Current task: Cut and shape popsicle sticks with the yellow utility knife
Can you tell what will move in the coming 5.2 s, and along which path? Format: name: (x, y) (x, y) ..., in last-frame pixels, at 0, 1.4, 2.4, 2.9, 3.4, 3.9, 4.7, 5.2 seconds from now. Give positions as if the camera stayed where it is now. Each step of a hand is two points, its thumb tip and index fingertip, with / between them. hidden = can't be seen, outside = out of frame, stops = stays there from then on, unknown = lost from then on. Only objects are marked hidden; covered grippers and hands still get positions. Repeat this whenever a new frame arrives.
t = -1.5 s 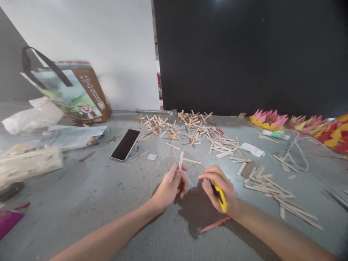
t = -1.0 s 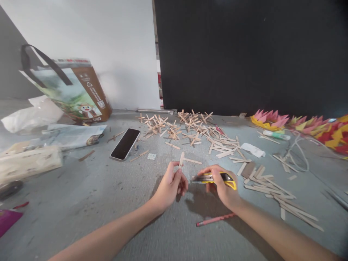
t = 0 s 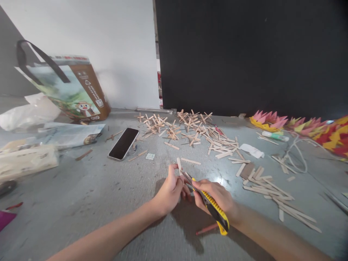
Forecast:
yellow utility knife: (210, 205) (206, 202) (209, 200) (207, 199) (207, 200) (214, 198) (212, 198) (211, 199)
left hand: (187, 175)/(183, 173) (188, 178)/(186, 170) (184, 171)/(182, 172) (186, 174)/(182, 175) (186, 174)/(181, 177) (182, 168)/(180, 178) (185, 171)/(186, 182) (185, 174)/(186, 183)
right hand: (197, 195)/(191, 185) (195, 193)/(188, 183) (197, 192)/(193, 181) (195, 192)/(190, 181) (196, 191)/(192, 181) (200, 188)/(199, 179) (197, 190)/(196, 181) (196, 189)/(195, 181)

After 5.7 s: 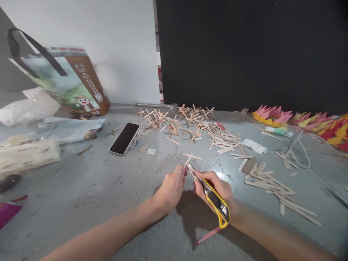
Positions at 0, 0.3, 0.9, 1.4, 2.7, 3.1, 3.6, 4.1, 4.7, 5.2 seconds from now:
yellow utility knife: (212, 196) (214, 193) (217, 180) (219, 170) (206, 190) (204, 192) (202, 195) (205, 196) (206, 194) (208, 196)
wooden popsicle stick: (186, 163) (186, 161) (186, 161) (189, 164) (194, 171) (194, 172) (195, 173) (195, 173) (190, 167) (192, 169)
pink pencil: (211, 233) (210, 233) (213, 225) (215, 225) (213, 221) (213, 224) stops
left hand: (187, 173)/(184, 180) (187, 167)/(186, 179) (187, 166)/(186, 177) (189, 168)/(188, 180) (189, 183)/(191, 186) (187, 189)/(192, 189) (190, 191)/(193, 190) (189, 189)/(193, 189) (189, 175)/(189, 184) (189, 179)/(191, 186)
right hand: (197, 183)/(198, 179) (197, 184)/(198, 177) (204, 175)/(201, 169) (210, 165)/(204, 165) (197, 177)/(195, 178) (197, 179)/(197, 180) (199, 183)/(196, 184) (199, 182)/(197, 185) (198, 178)/(190, 168) (199, 179)/(191, 174)

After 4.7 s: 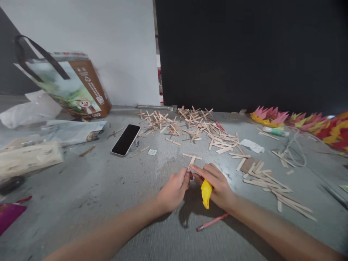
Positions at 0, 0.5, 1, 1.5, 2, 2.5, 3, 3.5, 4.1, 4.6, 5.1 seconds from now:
yellow utility knife: (206, 192) (208, 193) (206, 188) (208, 191) (202, 187) (198, 188) (197, 187) (197, 187) (206, 189) (210, 187) (226, 186)
wooden popsicle stick: (190, 167) (192, 168) (192, 169) (192, 169) (193, 171) (192, 174) hidden hidden (186, 164) (188, 164) (182, 162)
left hand: (190, 174)/(189, 183) (189, 178)/(191, 184) (191, 178)/(193, 184) (190, 178)/(192, 185) (191, 179)/(192, 186) (191, 177)/(191, 186) (191, 177)/(191, 186) (189, 182)/(190, 186) (186, 166)/(187, 178) (188, 168)/(190, 178) (186, 167)/(188, 164)
right hand: (198, 177)/(191, 167) (199, 178)/(191, 173) (197, 177)/(193, 174) (199, 177)/(191, 174) (198, 177)/(192, 176) (200, 180)/(194, 179) (201, 182)/(193, 179) (201, 182)/(193, 179) (198, 175)/(195, 175) (197, 176)/(198, 176) (222, 180)/(205, 173)

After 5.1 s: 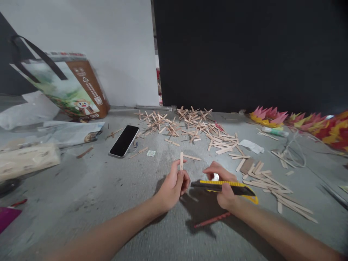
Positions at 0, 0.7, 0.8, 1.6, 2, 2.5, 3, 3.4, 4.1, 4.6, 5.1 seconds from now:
yellow utility knife: (226, 188) (213, 193) (212, 193) (209, 195) (213, 193) (214, 190) (214, 191) (213, 191) (213, 194) (213, 191) (209, 188)
pink pencil: (212, 220) (211, 225) (211, 224) (209, 237) (209, 234) (210, 229) (210, 229) (210, 229) (210, 236) (208, 239) (206, 239)
left hand: (185, 169)/(187, 165) (187, 173)/(190, 167) (186, 172)/(190, 167) (187, 170)/(186, 168) (182, 162)/(179, 168) (187, 165)/(183, 174) (184, 167)/(185, 165) (185, 170)/(189, 165) (184, 170)/(186, 165) (183, 169)/(185, 166) (182, 166)/(181, 169)
right hand: (221, 182)/(204, 175) (200, 182)/(195, 176) (200, 183)/(195, 178) (197, 186)/(193, 180) (201, 182)/(197, 175) (201, 179)/(199, 171) (199, 178)/(198, 173) (199, 179)/(197, 174) (198, 180)/(197, 176) (198, 178)/(196, 175) (196, 178)/(194, 173)

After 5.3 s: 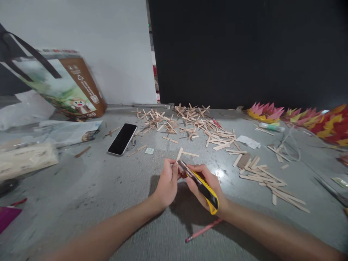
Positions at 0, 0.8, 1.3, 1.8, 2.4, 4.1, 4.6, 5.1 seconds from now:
yellow utility knife: (202, 186) (210, 181) (210, 182) (208, 184) (208, 172) hidden (196, 183) (193, 183)
wooden popsicle stick: (178, 158) (183, 160) (183, 162) (182, 161) (180, 159) (178, 157) (187, 163) (187, 164)
pink pencil: (204, 231) (205, 221) (206, 221) (206, 221) (208, 217) hidden (210, 218) (206, 219)
left hand: (178, 160)/(176, 166) (181, 164)/(180, 169) (181, 165)/(181, 170) (182, 164)/(180, 169) (181, 162)/(178, 168) (179, 159)/(177, 166) (185, 170)/(186, 171) (187, 172)/(186, 173)
right hand: (188, 180)/(189, 171) (196, 171)/(195, 171) (195, 172)/(195, 172) (193, 174)/(193, 172) (197, 167)/(195, 166) unknown

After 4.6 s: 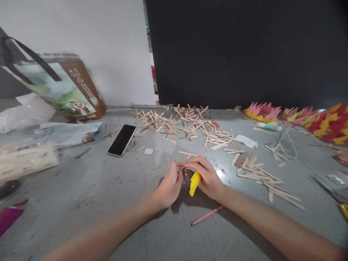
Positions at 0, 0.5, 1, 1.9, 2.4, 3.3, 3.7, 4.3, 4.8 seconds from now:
yellow utility knife: (194, 182) (191, 182) (189, 182) (198, 172) (197, 178) (206, 182) (204, 182) (204, 187) (201, 187)
wooden popsicle stick: (185, 162) (185, 163) (185, 164) (184, 162) (177, 162) (179, 162) stops
pink pencil: (207, 215) (204, 216) (204, 216) (206, 216) (206, 215) (206, 214) (206, 214) (203, 222) (203, 222)
left hand: (183, 169)/(184, 170) (185, 171)/(185, 172) (185, 170)/(185, 172) (184, 165)/(184, 165) (185, 164)/(185, 168) (185, 169)/(184, 159) (184, 171)/(185, 158) (185, 169)/(186, 161) (183, 166)/(182, 168)
right hand: (190, 173)/(183, 168) (190, 174)/(183, 170) (189, 173)/(184, 171) (193, 163)/(188, 155) (189, 168)/(188, 172) (193, 174)/(187, 166) (192, 174)/(187, 167) (191, 176)/(185, 171) (190, 178)/(183, 170)

